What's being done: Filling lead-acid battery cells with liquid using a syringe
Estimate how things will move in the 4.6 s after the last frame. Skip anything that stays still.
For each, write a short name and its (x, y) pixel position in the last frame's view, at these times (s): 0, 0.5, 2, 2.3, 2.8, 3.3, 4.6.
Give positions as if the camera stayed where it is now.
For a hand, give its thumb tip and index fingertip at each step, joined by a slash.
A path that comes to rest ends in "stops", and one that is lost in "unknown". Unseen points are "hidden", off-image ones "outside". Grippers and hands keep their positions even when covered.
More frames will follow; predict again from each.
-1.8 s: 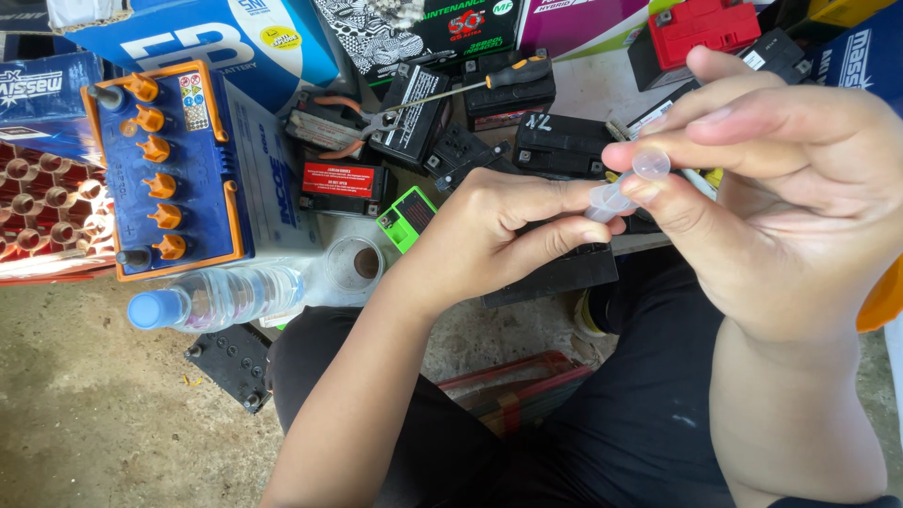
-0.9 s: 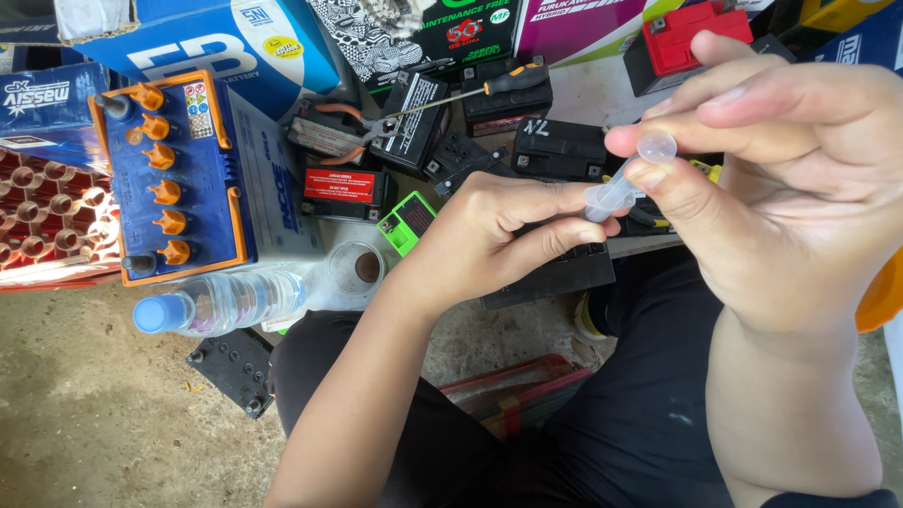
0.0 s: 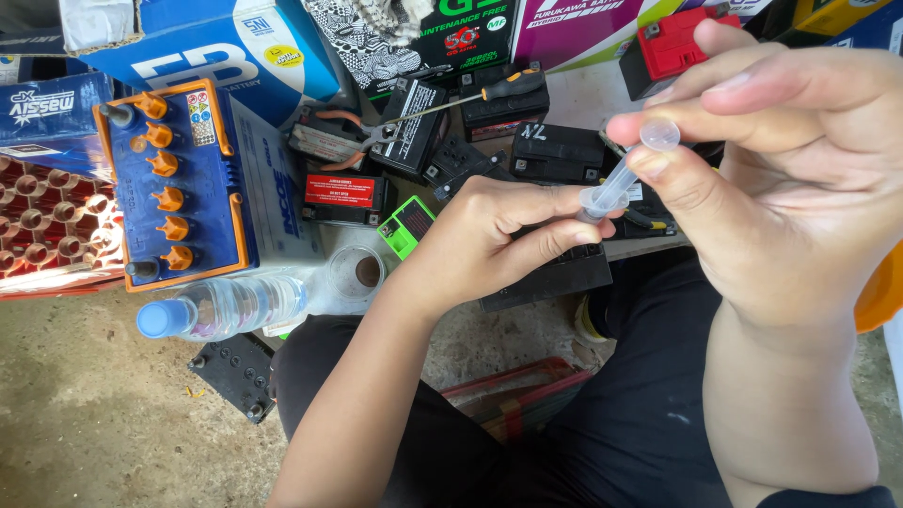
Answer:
right hand: (641, 130)/(712, 112) (645, 127)/(711, 107) (663, 119)/(740, 103) (661, 119)/(742, 109) (665, 125)/(751, 111) (663, 122)/(731, 112) (662, 109)/(703, 106)

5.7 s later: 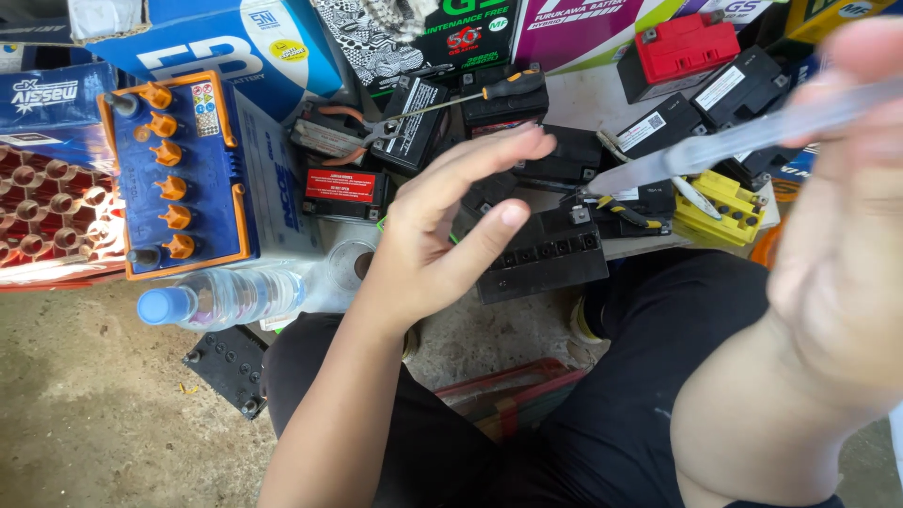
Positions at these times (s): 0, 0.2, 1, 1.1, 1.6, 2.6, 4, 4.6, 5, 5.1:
clear plastic syringe: (691, 155) (642, 190) (425, 346) (413, 357) (377, 361) (373, 351) (370, 349) (376, 346) stops
left hand: (520, 210)/(535, 146) (502, 261)/(512, 261) (380, 355)/(403, 301) (376, 357)/(402, 308) (361, 348)/(392, 325) (353, 335)/(383, 321) (346, 330)/(379, 325) (355, 331)/(385, 327) stops

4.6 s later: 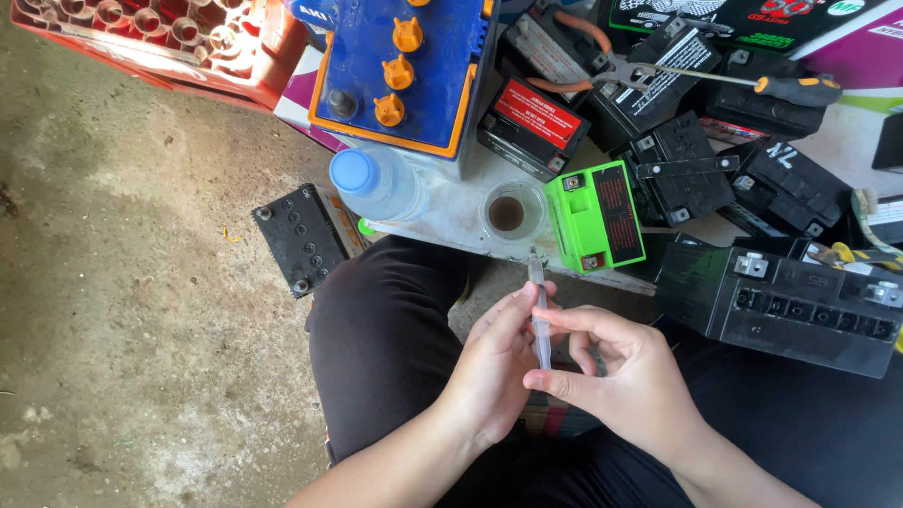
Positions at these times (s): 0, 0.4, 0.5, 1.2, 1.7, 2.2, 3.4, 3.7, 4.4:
clear plastic syringe: (540, 312) (541, 311) (542, 311) (543, 311) (544, 308) (544, 304) outside outside outside
left hand: (529, 287)/(552, 295) (530, 290)/(549, 296) (532, 290)/(550, 296) (534, 291)/(556, 297) (536, 290)/(559, 295) (536, 292)/(556, 294) outside/(822, 501) outside outside
right hand: (530, 386)/(535, 313) (535, 378)/(539, 316) (535, 377)/(540, 316) (535, 371)/(542, 325) (534, 364)/(542, 326) (538, 352)/(547, 331) outside outside outside

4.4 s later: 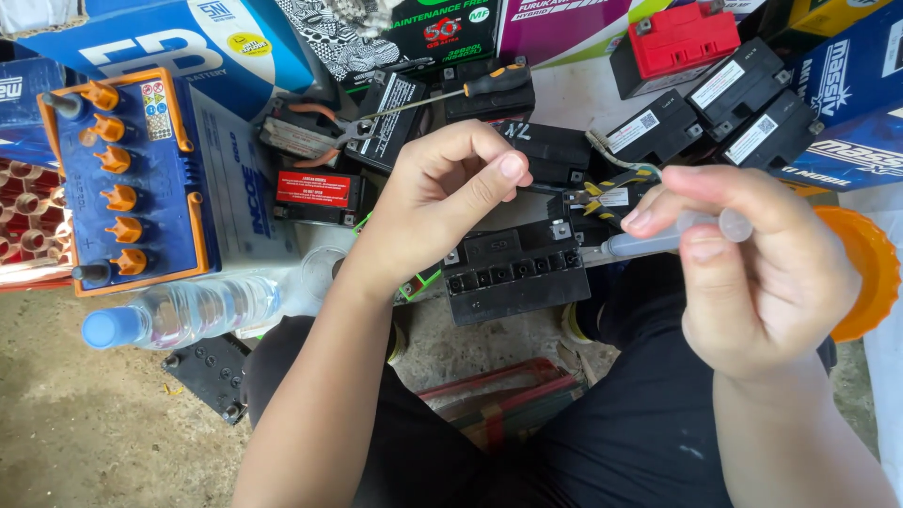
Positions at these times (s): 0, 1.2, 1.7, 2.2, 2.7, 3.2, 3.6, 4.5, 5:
clear plastic syringe: (660, 240) (615, 250) (611, 245) (600, 222) (621, 212) (595, 222) (603, 250) (592, 217) (592, 214)
left hand: (518, 166)/(517, 188) (554, 206)/(563, 199) (567, 220)/(583, 198) (599, 260)/(621, 230) (609, 247)/(639, 228) (598, 257)/(610, 230) (603, 271)/(614, 248) (590, 246)/(607, 228) (588, 244)/(613, 217)
right hand: (698, 225)/(678, 174) (620, 248)/(579, 221) (618, 237)/(603, 221) (602, 204)/(581, 198) (631, 187)/(624, 175) (598, 210)/(574, 182) (612, 248)/(582, 220) (586, 205)/(574, 186) (582, 196)/(586, 182)

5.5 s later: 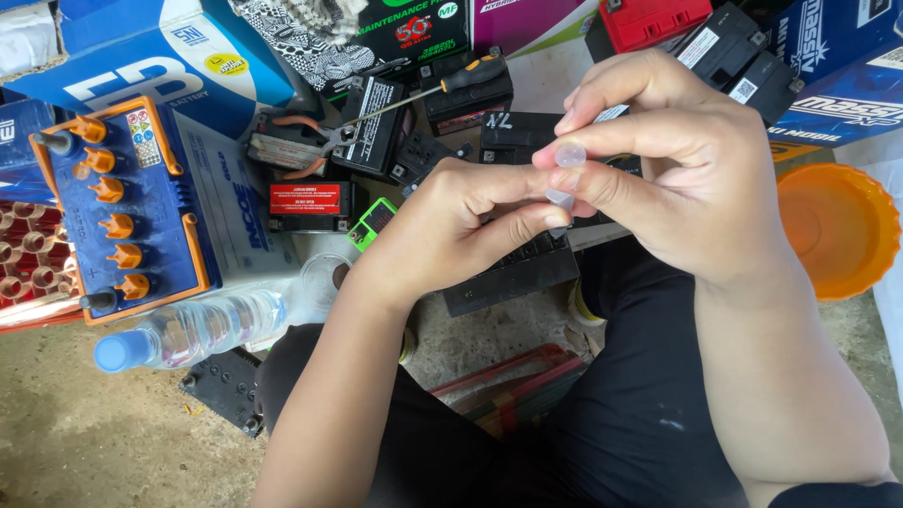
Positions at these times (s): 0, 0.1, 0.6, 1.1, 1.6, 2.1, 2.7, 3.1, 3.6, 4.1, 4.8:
right hand: (556, 164)/(552, 149) (555, 164)/(553, 146) (553, 157)/(555, 138) (554, 146)/(565, 125) (558, 134)/(570, 116) (558, 119)/(570, 104) (561, 112)/(571, 93) stops

